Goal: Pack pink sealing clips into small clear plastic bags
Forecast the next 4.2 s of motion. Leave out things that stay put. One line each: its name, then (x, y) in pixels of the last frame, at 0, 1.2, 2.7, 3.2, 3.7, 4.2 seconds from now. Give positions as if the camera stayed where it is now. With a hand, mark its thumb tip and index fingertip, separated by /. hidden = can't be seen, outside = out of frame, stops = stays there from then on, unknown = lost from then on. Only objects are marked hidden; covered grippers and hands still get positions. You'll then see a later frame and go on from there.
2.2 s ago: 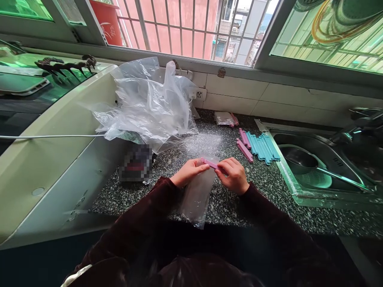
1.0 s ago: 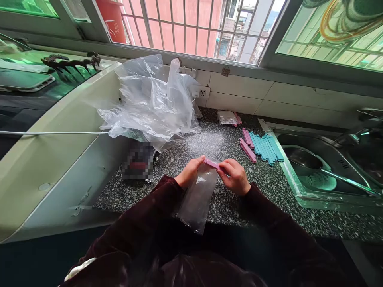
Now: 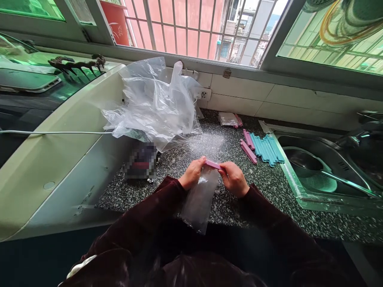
pink sealing clip: (212, 164) (212, 164) (214, 163) (216, 163) (219, 163) (223, 162)
folded clear plastic bag: (200, 198) (201, 197) (201, 195) (201, 194) (200, 191) (198, 189)
left hand: (209, 155)/(207, 168) (207, 154)/(206, 167) (207, 152)/(207, 165) (205, 151)/(205, 163) (203, 149)/(204, 162) (200, 147)/(203, 160)
right hand: (220, 170)/(217, 168) (220, 169)/(217, 168) (223, 167)/(221, 164) (225, 166)/(224, 163) (228, 164)/(227, 161) (232, 163)/(232, 161)

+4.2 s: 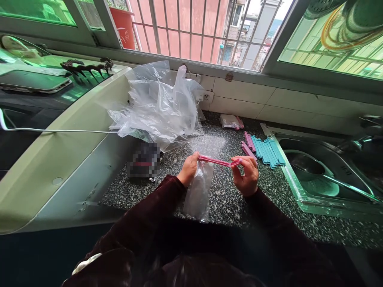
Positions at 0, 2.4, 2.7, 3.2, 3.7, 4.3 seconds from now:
pink sealing clip: (224, 163) (222, 164) (223, 166) (223, 165) (237, 159) (228, 164)
right hand: (233, 164)/(233, 162) (232, 169)/(232, 166) (221, 171)/(225, 165) (222, 167)/(223, 166) (234, 160)/(235, 160) (226, 166)/(226, 166)

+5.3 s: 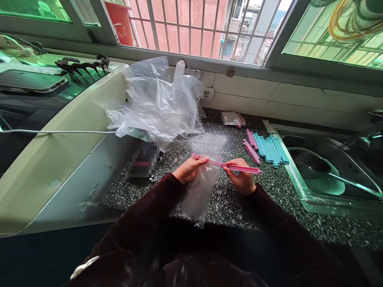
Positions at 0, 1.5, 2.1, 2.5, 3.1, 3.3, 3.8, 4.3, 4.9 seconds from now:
pink sealing clip: (224, 166) (218, 164) (213, 163) (212, 162) (211, 163) (211, 163) (214, 165) stops
folded clear plastic bag: (200, 192) (201, 195) (200, 195) (201, 195) (202, 196) (203, 196) (205, 197) (206, 199) (211, 200)
left hand: (212, 160)/(209, 163) (213, 162)/(206, 166) (214, 162)/(210, 166) (212, 153)/(210, 163) (199, 145)/(205, 165) (203, 148)/(203, 165) (210, 158)/(203, 165) (211, 162)/(206, 166) (211, 167)/(204, 167)
right hand: (224, 167)/(225, 167) (224, 169)/(225, 165) (220, 170)/(218, 167) (219, 169)/(217, 166) (219, 169)/(217, 167) (219, 169)/(217, 167) (219, 169)/(218, 164) (219, 169)/(221, 172) (219, 170)/(221, 172)

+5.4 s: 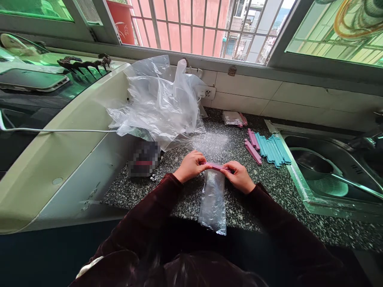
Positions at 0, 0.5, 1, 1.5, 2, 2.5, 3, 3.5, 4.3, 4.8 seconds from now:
pink sealing clip: (215, 167) (216, 166) (222, 158) (216, 161) (217, 157) (218, 157) (236, 126) (246, 115) (245, 117) (244, 119)
folded clear plastic bag: (213, 199) (213, 198) (212, 183) (209, 186) (210, 183) (210, 182) (224, 144) (231, 116) (227, 117) (227, 117)
left hand: (212, 166)/(203, 168) (212, 165)/(205, 166) (212, 171)/(209, 174) (214, 165)/(212, 158) (210, 157)/(208, 157) (212, 154)/(208, 156) (225, 141)/(221, 137) (216, 117)/(213, 112) (215, 134)/(216, 130) (185, 151)/(186, 149)
right hand: (220, 169)/(221, 171) (221, 168)/(222, 170) (230, 162)/(230, 164) (225, 166)/(226, 167) (220, 168)/(222, 169) (227, 162)/(226, 159) (241, 134)/(243, 136) (246, 119)/(248, 120) (230, 116)/(230, 118) (176, 130)/(180, 138)

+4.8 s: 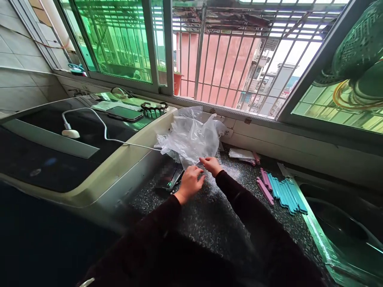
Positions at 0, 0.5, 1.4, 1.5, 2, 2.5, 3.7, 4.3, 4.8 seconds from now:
clear plastic bag: (199, 159) (201, 170) (245, 217) (246, 219) (246, 226) (240, 225) (222, 209) (225, 201) (228, 215)
left hand: (204, 176)/(205, 174) (193, 170)/(200, 161) (218, 179)/(220, 173) (223, 187)/(226, 180) (218, 216)/(220, 199) (223, 247)/(226, 230) (207, 171)/(206, 173) (236, 215)/(238, 203) (217, 183)/(216, 182)
right hand: (199, 157)/(201, 164) (207, 170)/(207, 173) (281, 205)/(282, 210) (281, 208)/(282, 213) (284, 224)/(286, 230) (245, 185)/(244, 184) (237, 165)/(238, 165) (243, 172)/(244, 173) (257, 195)/(257, 198)

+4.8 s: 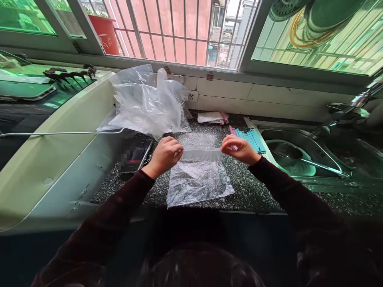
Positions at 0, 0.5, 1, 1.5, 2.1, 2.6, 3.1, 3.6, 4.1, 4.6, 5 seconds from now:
clear plastic bag: (199, 175) (203, 177) (204, 177) (205, 181) (206, 181) (206, 180) (204, 181) (203, 181) (199, 173) (195, 166) (202, 170)
left hand: (184, 150)/(184, 150) (188, 187)/(188, 189) (192, 197)/(192, 192) (213, 176)/(214, 165) unknown
right hand: (221, 150)/(223, 152) (230, 182)/(229, 185) (234, 185)/(232, 186) (236, 187)/(232, 186) (223, 158)/(220, 155) (221, 155)/(220, 156) (218, 154)/(220, 154) (219, 156)/(220, 155) (216, 152)/(215, 150) (213, 150)/(214, 153) (216, 153)/(216, 157)

